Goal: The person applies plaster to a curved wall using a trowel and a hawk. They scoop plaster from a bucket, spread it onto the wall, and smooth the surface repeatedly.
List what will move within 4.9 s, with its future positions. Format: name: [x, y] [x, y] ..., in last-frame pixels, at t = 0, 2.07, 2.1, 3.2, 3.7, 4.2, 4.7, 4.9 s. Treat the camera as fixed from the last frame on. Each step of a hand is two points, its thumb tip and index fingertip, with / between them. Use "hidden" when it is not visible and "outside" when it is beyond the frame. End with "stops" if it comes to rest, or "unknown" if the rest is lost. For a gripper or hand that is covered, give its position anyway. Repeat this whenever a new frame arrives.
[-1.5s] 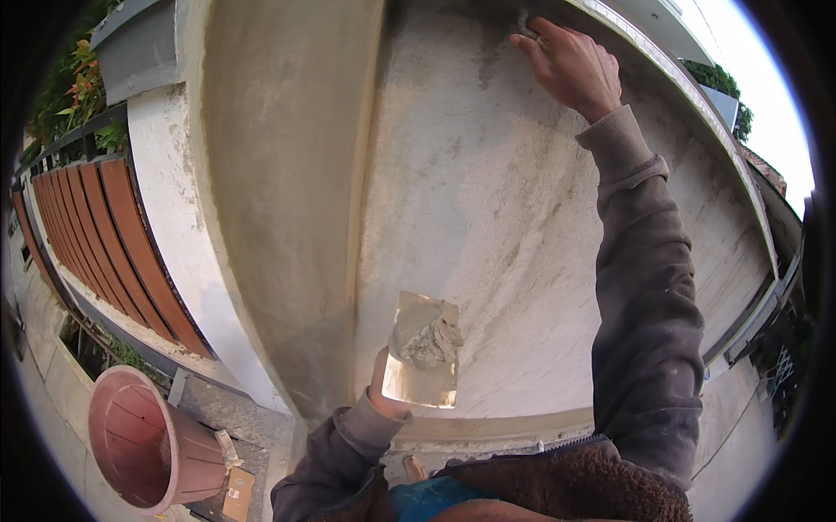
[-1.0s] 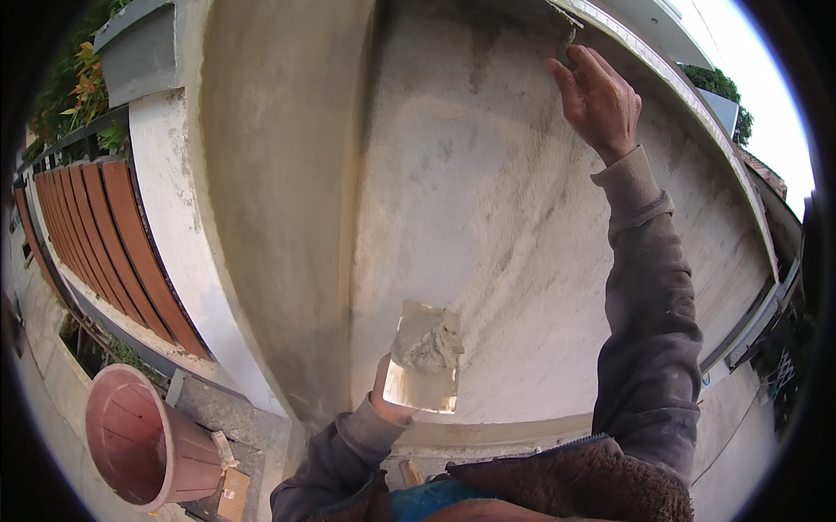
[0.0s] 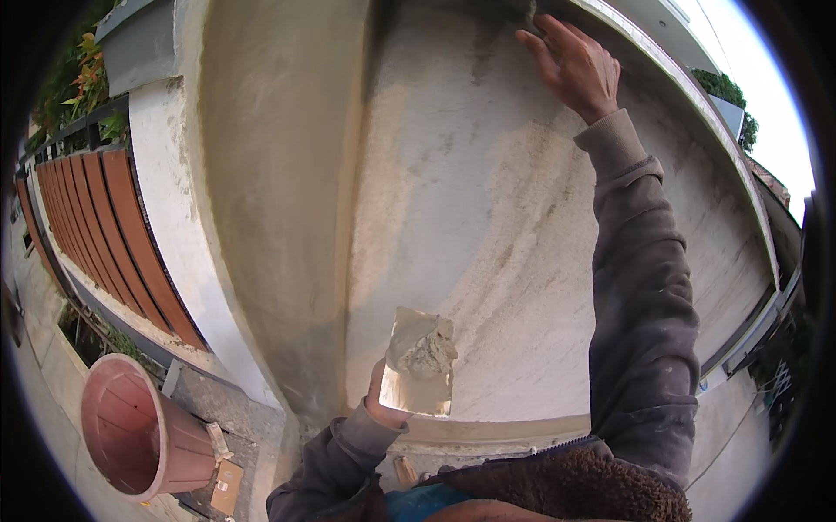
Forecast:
rectangular metal plastering hawk: [418, 361] [412, 330] [419, 327] [428, 340] [442, 336] [458, 341] [475, 325] [462, 338]
wooden-handled trowel: [528, 9] [525, 222] [529, 211] [579, 37] [605, 50] [658, 84] [530, 273] [503, 292]
left hand: [413, 352]/[427, 327] [381, 320]/[408, 301] [388, 314]/[415, 295] [431, 331]/[434, 304] [429, 308]/[449, 294] [444, 316]/[467, 303] [470, 303]/[477, 280] [449, 311]/[466, 292]
right hand: [523, 39]/[538, 21] [552, 262]/[565, 251] [560, 244]/[572, 234] [571, 65]/[584, 53] [615, 98]/[626, 93] [666, 115]/[678, 110] [586, 307]/[568, 340] [563, 325]/[548, 361]

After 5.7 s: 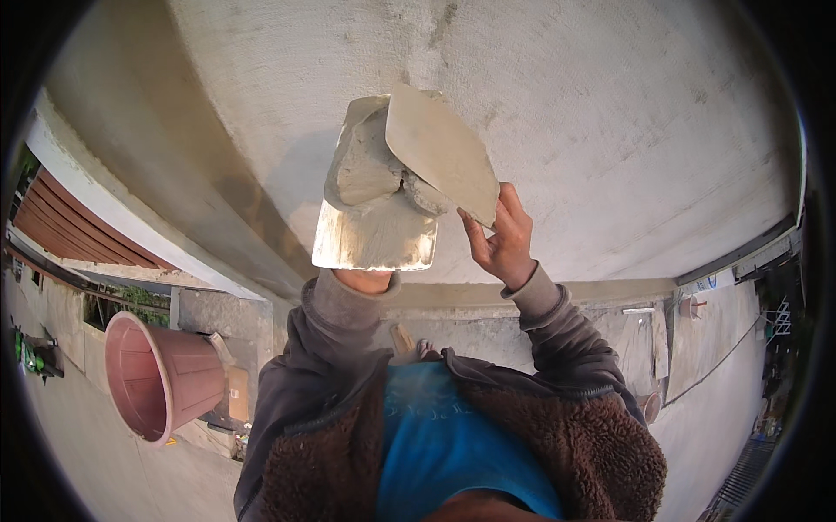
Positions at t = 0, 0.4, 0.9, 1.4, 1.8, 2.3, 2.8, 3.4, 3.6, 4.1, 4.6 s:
rectangular metal plastering hawk: [375, 187] [348, 164] [342, 166] [361, 181] [355, 191] [368, 185] [360, 197] [341, 202] [340, 201] [352, 201] [345, 193]
wooden-handled trowel: [441, 154] [474, 254] [449, 187] [476, 0] hidden hidden hidden hidden hidden hidden hidden
left hand: [332, 180]/[364, 152] [306, 163]/[331, 130] [308, 167]/[333, 135] [324, 159]/[365, 133] [316, 171]/[353, 146] [333, 161]/[368, 137] [326, 169]/[358, 143] [305, 176]/[344, 147] [309, 172]/[344, 145] [320, 166]/[355, 143] [314, 161]/[346, 132]
right hand: [469, 213]/[472, 196] [524, 259]/[522, 237] [492, 230]/[500, 215] [543, 55]/[551, 41] unknown

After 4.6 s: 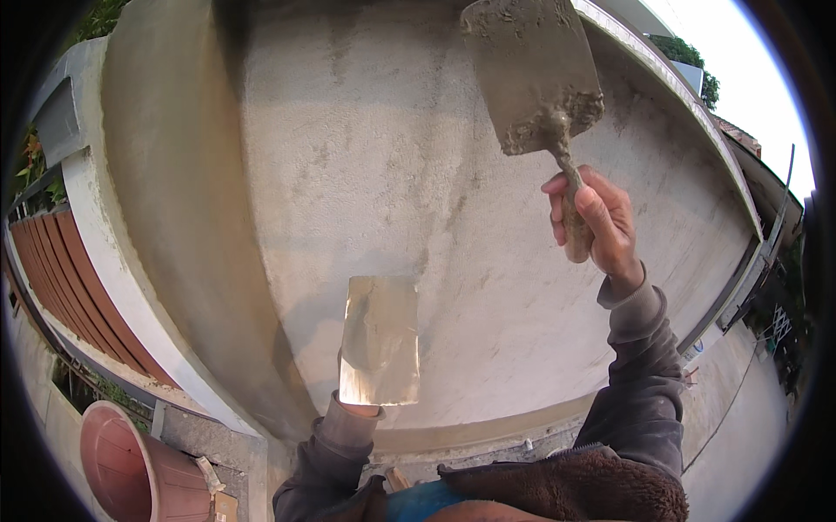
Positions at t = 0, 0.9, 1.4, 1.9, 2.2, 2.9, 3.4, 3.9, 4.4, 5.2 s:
rectangular metal plastering hawk: [380, 339] [405, 376] [353, 324] [368, 290] [367, 303] [415, 331] [453, 331] [447, 327] [436, 335] [389, 311]
wooden-handled trowel: [536, 74] [427, 328] [497, 309] [430, 389] [429, 357] [546, 147] [601, 41] [644, 53] [556, 26] [532, 256]
left hand: [355, 311]/[381, 290] [401, 324]/[422, 305] [317, 316]/[336, 290] [342, 299]/[353, 270] [338, 300]/[359, 276] [389, 306]/[423, 289] [438, 298]/[460, 279] [434, 291]/[454, 273] [418, 303]/[440, 283] [355, 306]/[367, 282]
right hand: [581, 188]/[550, 198] [499, 343]/[495, 377] [529, 361]/[526, 364] [485, 390]/[479, 370] [467, 351]/[477, 335] [569, 203]/[583, 196] [599, 81]/[609, 74] [630, 97]/[639, 89] [564, 69]/[576, 60] [535, 302]/[533, 288]

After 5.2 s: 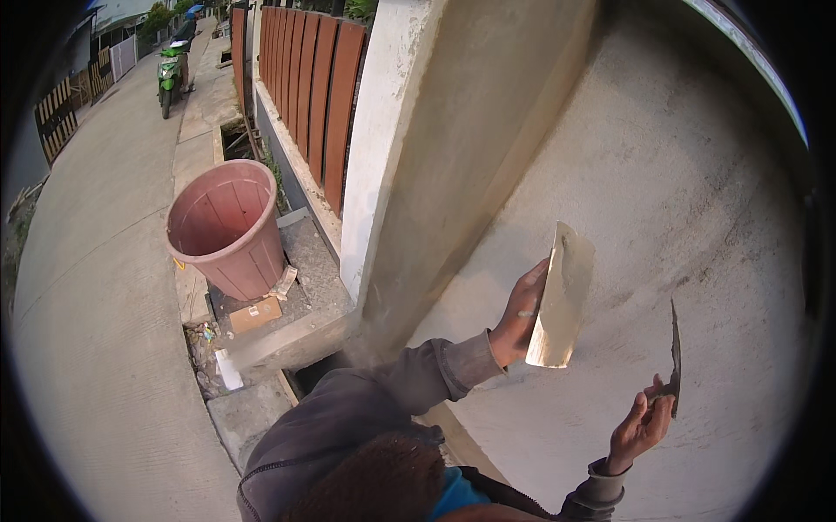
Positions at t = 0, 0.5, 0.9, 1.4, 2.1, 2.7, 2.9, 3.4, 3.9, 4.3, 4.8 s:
rectangular metal plastering hawk: [562, 296] [487, 227] [509, 286] [516, 235] [523, 231] [496, 238] [496, 232] [539, 237] [577, 334] [566, 348] [567, 365]
wooden-handled trowel: [675, 358] [520, 334] [533, 291] [562, 335] [532, 325] [517, 306] [498, 351] [569, 346] [609, 327] [792, 283] hidden
left hand: [546, 268]/[565, 263] [472, 215]/[477, 192] [510, 254]/[500, 205] [502, 216]/[478, 198] [515, 232]/[477, 204] [501, 259]/[461, 226] [490, 244]/[451, 202] [516, 238]/[519, 201] [581, 333]/[593, 288] [568, 341]/[570, 308] [568, 355]/[569, 325]
right hand: [646, 393]/[653, 383] [544, 384]/[552, 376] [539, 350]/[552, 338] [547, 376]/[563, 363] [530, 373]/[538, 361] [547, 375]/[507, 400] [531, 418]/[510, 425] [589, 399]/[599, 391] [604, 384]/[617, 376] [769, 363]/[778, 358] unknown

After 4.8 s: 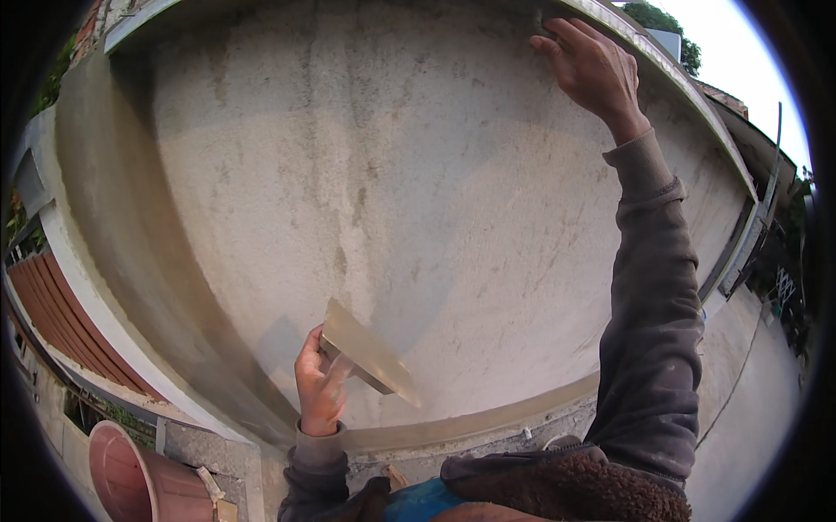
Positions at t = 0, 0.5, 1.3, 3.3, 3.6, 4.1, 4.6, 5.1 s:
rectangular metal plastering hawk: [367, 351] [364, 353] [338, 360] [270, 388] [260, 388] [226, 345] [221, 288] [385, 280]
wooden-handled trowel: [533, 16] [469, 28] outside [248, 21] [251, 3] [264, 238] [322, 377] [468, 320]
left hand: [352, 350]/[338, 323] [347, 349]/[338, 327] [314, 355]/[306, 328] [247, 381]/[249, 356] [237, 380]/[240, 353] [238, 364]/[203, 344] [223, 306]/[194, 294] [392, 316]/[357, 273]
right hand: [537, 44]/[549, 24] [532, 78]/[540, 62] [498, 40]/[508, 19] [291, 49]/[298, 32] [278, 36]/[283, 18] [314, 304]/[291, 330] [381, 419]/[376, 436] [526, 343]/[527, 331]

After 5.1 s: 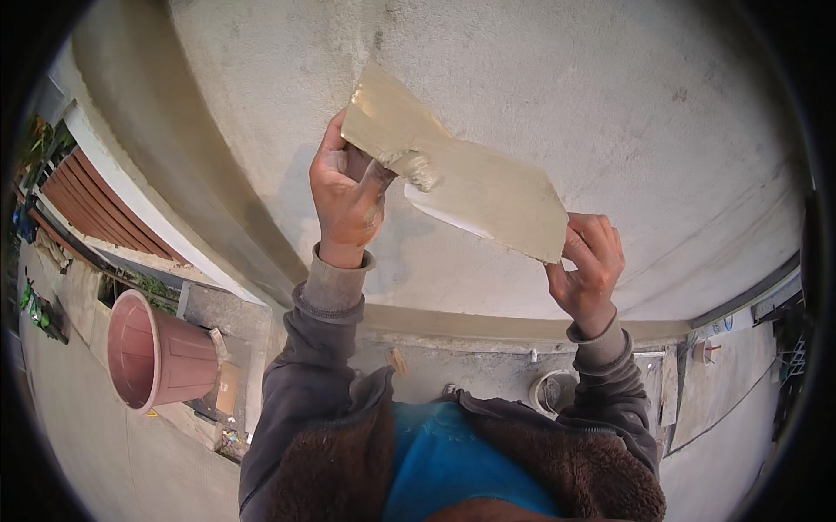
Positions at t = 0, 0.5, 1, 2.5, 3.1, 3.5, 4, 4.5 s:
rectangular metal plastering hawk: [392, 124] [473, 210] [419, 214] [367, 226] [347, 207] [301, 160] [290, 142] [334, 217]
wooden-handled trowel: [490, 198] outside hidden outside hidden [357, 145] [443, 218] [370, 88]
left hand: [389, 163]/[363, 114] [465, 212]/[440, 172] [402, 216]/[388, 183] [345, 219]/[342, 191] [328, 210]/[309, 189] [326, 180]/[276, 178] [250, 165]/[253, 125] [289, 203]/[301, 144]
right hand: [551, 249]/[554, 232] [658, 63]/[671, 60] unknown

